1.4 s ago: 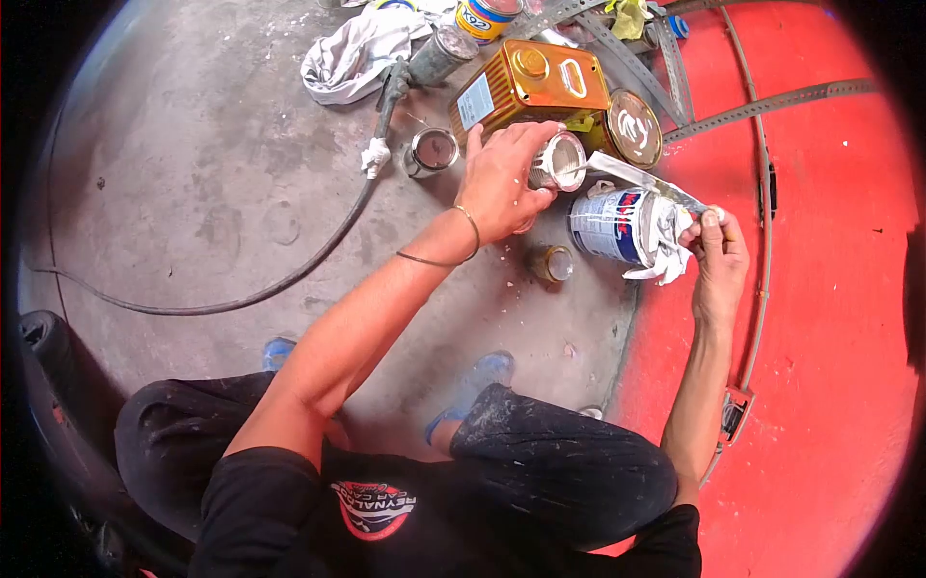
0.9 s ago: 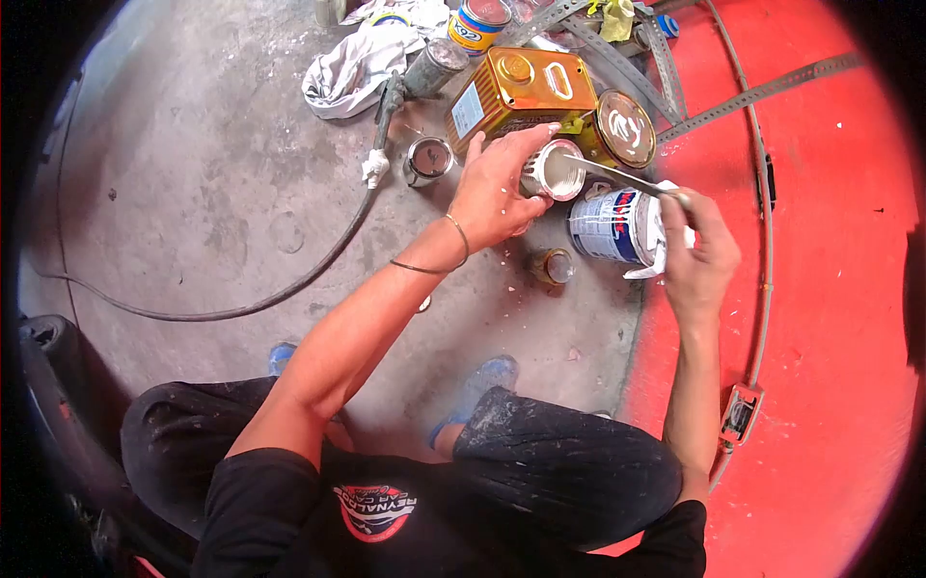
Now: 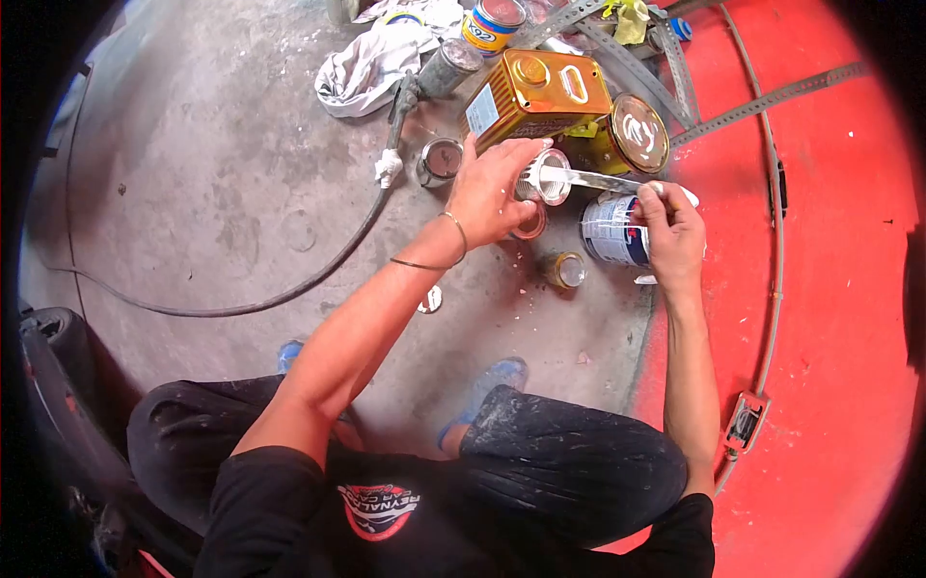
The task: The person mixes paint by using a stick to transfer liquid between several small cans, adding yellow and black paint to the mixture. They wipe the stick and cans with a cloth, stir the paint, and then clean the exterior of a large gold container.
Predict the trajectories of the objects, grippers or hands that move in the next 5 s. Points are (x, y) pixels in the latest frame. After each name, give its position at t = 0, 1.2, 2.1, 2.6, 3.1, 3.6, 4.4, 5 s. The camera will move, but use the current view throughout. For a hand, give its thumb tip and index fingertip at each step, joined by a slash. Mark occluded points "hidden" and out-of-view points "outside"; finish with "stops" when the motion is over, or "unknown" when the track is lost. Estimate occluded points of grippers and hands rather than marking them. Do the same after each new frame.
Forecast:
metal stirring stick: (605, 182) (611, 175) (594, 185) (609, 185) (568, 220) (538, 220) (543, 216) (541, 212)
small can of white paint: (546, 176) (547, 169) (540, 165) (554, 159) (530, 161) (517, 176) (495, 169) (495, 169)
left hand: (530, 204)/(547, 146) (535, 199)/(544, 132) (523, 190)/(539, 131) (551, 194)/(555, 132) (525, 187)/(529, 134) (497, 185)/(516, 150) (442, 179)/(465, 145) (567, 313)/(578, 299)
right hand: (643, 190)/(639, 192) (665, 197)/(663, 193) (646, 207)/(640, 212) (652, 228)/(641, 232) (606, 229)/(604, 239) (536, 229)/(547, 225) (548, 220)/(560, 218) (544, 216)/(550, 208)

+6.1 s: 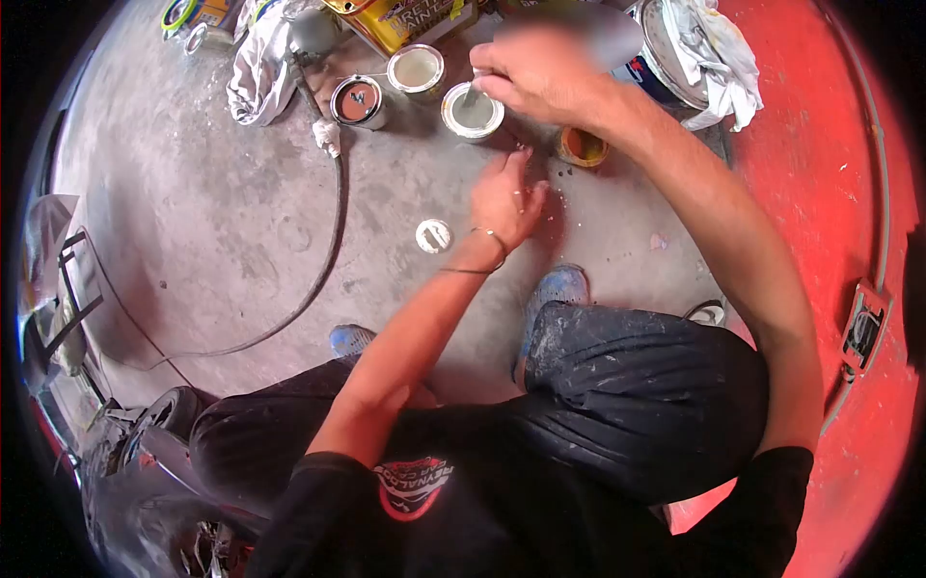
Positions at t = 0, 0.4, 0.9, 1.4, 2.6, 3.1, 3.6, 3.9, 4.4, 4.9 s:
metal stirring stick: (470, 90) (487, 102) (481, 111) (479, 110) (505, 91) (493, 98) (496, 96) (497, 96) (497, 98) (487, 97)
small container of yellow paint: (582, 146) (582, 165) (419, 179) (403, 90) (449, 100) (448, 118) (448, 121) (448, 120) (448, 122) (439, 118)
left hand: (544, 187)/(528, 156) (590, 184)/(568, 137) (406, 215)/(410, 134) (394, 124)/(390, 50) (440, 94)/(462, 64) (453, 96)/(473, 71) (450, 96)/(476, 70) (454, 97)/(483, 72) (457, 98)/(487, 73) (431, 123)/(432, 54)
right hand: (489, 90)/(492, 80) (490, 105)/(507, 91) (487, 110)/(502, 98) (484, 114)/(507, 102) (536, 62)/(562, 75) (524, 67)/(547, 89) (526, 67)/(548, 89) (527, 66)/(549, 89) (529, 68)/(550, 92) (506, 71)/(524, 69)

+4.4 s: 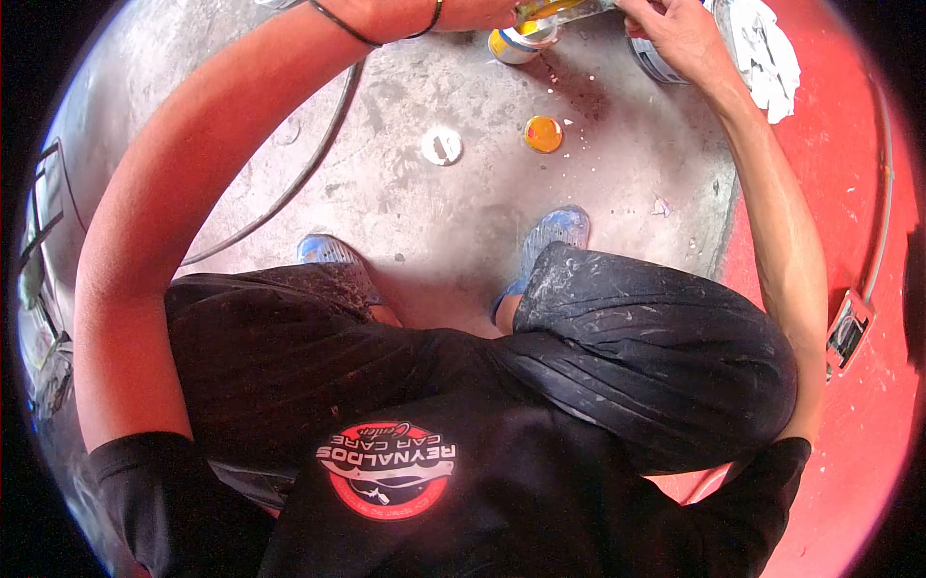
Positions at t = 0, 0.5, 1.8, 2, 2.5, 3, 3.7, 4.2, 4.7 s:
metal stirring stick: (579, 12) (570, 7) hidden hidden (552, 10) (555, 7) (561, 3) (560, 9) (547, 11)
small container of yellow paint: (541, 6) (529, 1) (538, 22) (546, 16) (567, 152) (628, 100) stops
left hand: outside (508, 10)/outside (520, 10)/outside (520, 18)/outside (540, 190)/(563, 120) (618, 126)/(618, 82) (561, 151)/(586, 124) (636, 121)/(640, 96) (498, 159)/(513, 141)
right hand: outside/(633, 24) outside outside/(639, 24) outside/(634, 15) (562, 4)/(574, 8) outside outside (573, 10)/(591, 9) (558, 12)/(571, 8)

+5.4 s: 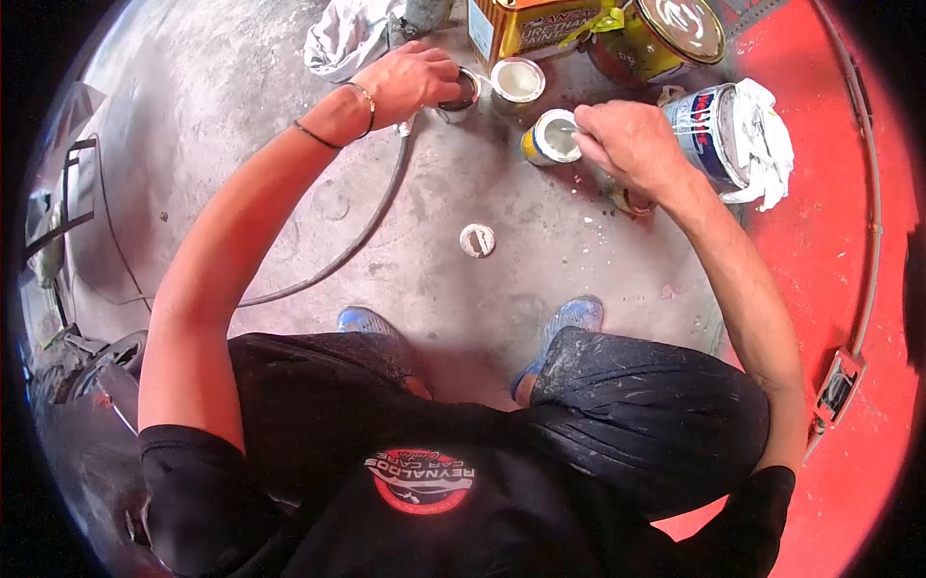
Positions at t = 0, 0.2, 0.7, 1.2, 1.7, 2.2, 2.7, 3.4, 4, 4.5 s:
small lid with black-painted underside: (459, 90) (455, 91) (450, 127) (466, 121) (451, 94) (455, 87) stops
left hand: (430, 98)/(441, 93) (436, 92)/(444, 84) (421, 110)/(433, 118) (435, 106)/(451, 111) (439, 75)/(437, 90) (437, 59)/(430, 62) (452, 130)/(431, 68) (454, 116)/(459, 63) (462, 113)/(465, 67) (460, 108)/(472, 73)

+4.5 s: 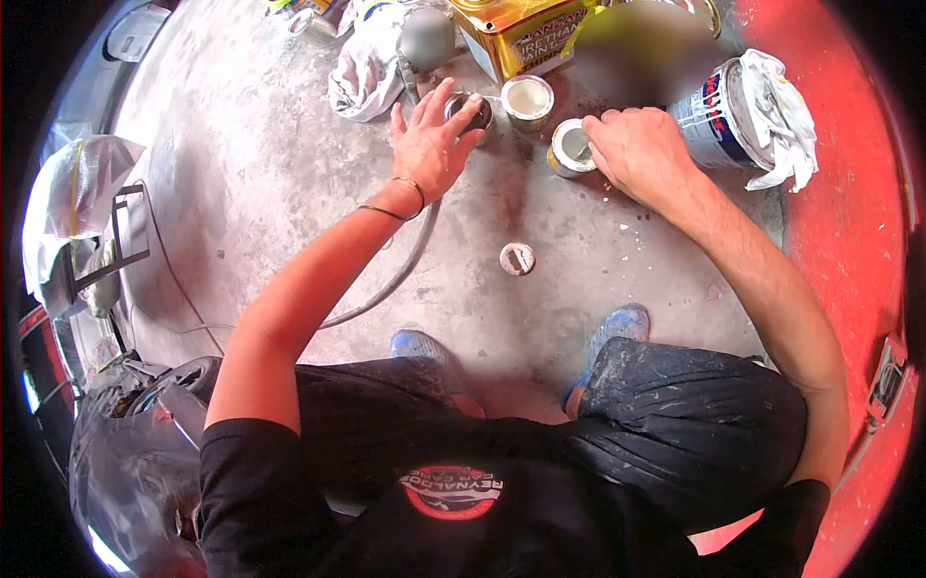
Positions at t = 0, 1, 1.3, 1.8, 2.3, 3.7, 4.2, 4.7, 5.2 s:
metal stirring stick: (586, 147) (607, 160) (608, 165) (607, 171) (592, 154) (610, 145) (610, 148) (607, 147) (602, 148)
left hand: (476, 134)/(480, 99) (460, 133)/(517, 129) (562, 181)/(551, 138) (600, 211)/(567, 143) (599, 231)/(570, 165) (604, 210)/(568, 140) (613, 215)/(570, 142) (608, 210)/(562, 139) (605, 201)/(559, 144)
right hand: (601, 145)/(603, 137) (636, 160)/(656, 183) (648, 162)/(659, 186) (638, 173)/(652, 197) (623, 155)/(643, 174) (639, 133)/(644, 153) (643, 138)/(646, 160) (641, 136)/(644, 160) (624, 140)/(635, 151)

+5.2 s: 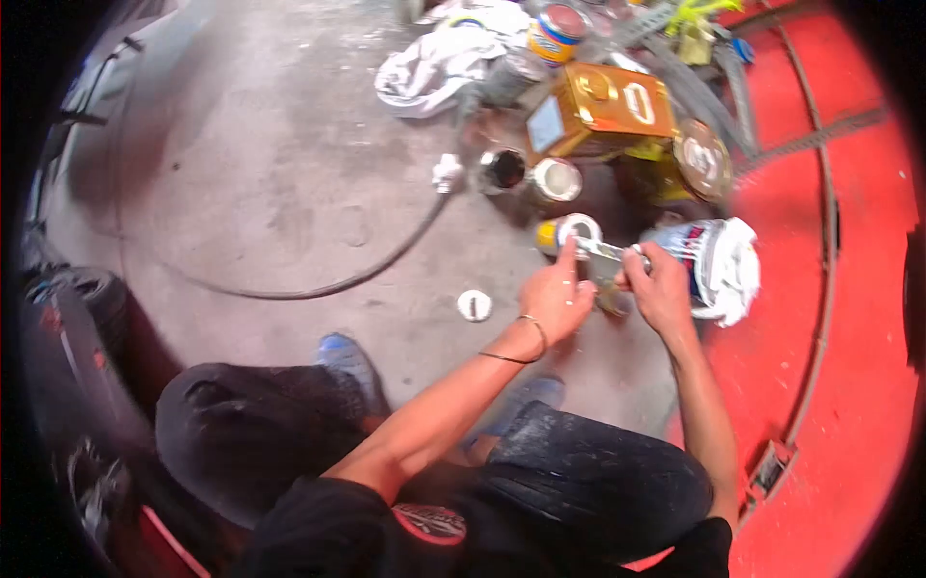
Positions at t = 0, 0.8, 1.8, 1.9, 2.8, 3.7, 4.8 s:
metal stirring stick: (608, 251) (596, 253) (611, 259) (615, 256) (593, 235) (611, 249) (606, 252)
left hand: (588, 290)/(570, 231) (566, 286)/(543, 222) (583, 302)/(586, 238) (589, 305)/(592, 240) (583, 294)/(571, 231) (595, 312)/(599, 241) (576, 295)/(570, 229)
right hand: (629, 254)/(629, 264) (627, 261)/(627, 279) (641, 266)/(629, 280) (642, 265)/(630, 279) (604, 246)/(612, 247) (636, 252)/(630, 266) (641, 259)/(632, 274)

